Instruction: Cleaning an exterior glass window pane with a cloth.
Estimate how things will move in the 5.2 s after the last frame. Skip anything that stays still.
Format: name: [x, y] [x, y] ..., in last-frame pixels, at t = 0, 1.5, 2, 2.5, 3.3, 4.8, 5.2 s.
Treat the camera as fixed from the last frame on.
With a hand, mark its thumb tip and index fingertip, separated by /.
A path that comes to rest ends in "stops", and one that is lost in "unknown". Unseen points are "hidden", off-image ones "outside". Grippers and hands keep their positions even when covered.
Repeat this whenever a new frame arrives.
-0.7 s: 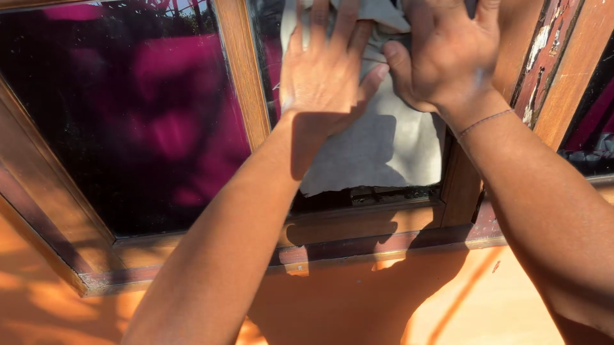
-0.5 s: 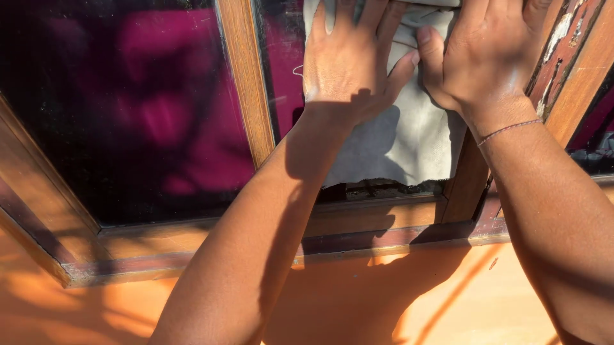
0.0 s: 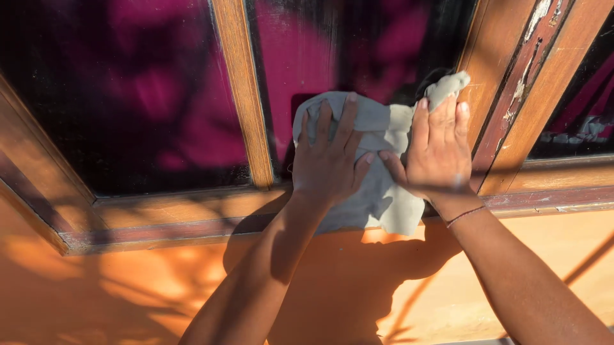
light grey cleaning cloth: [382, 158] [271, 82] [352, 40] [355, 101] [350, 190] [43, 168] [25, 70]
left hand: [372, 154]/[356, 126] [253, 64]/outside outside [354, 82]/[309, 29] [324, 209]/[312, 181] [65, 201]/outside [60, 80]/outside
right hand: [382, 152]/[427, 101] outside outside [369, 73]/[446, 15] [370, 195]/[410, 163] outside outside

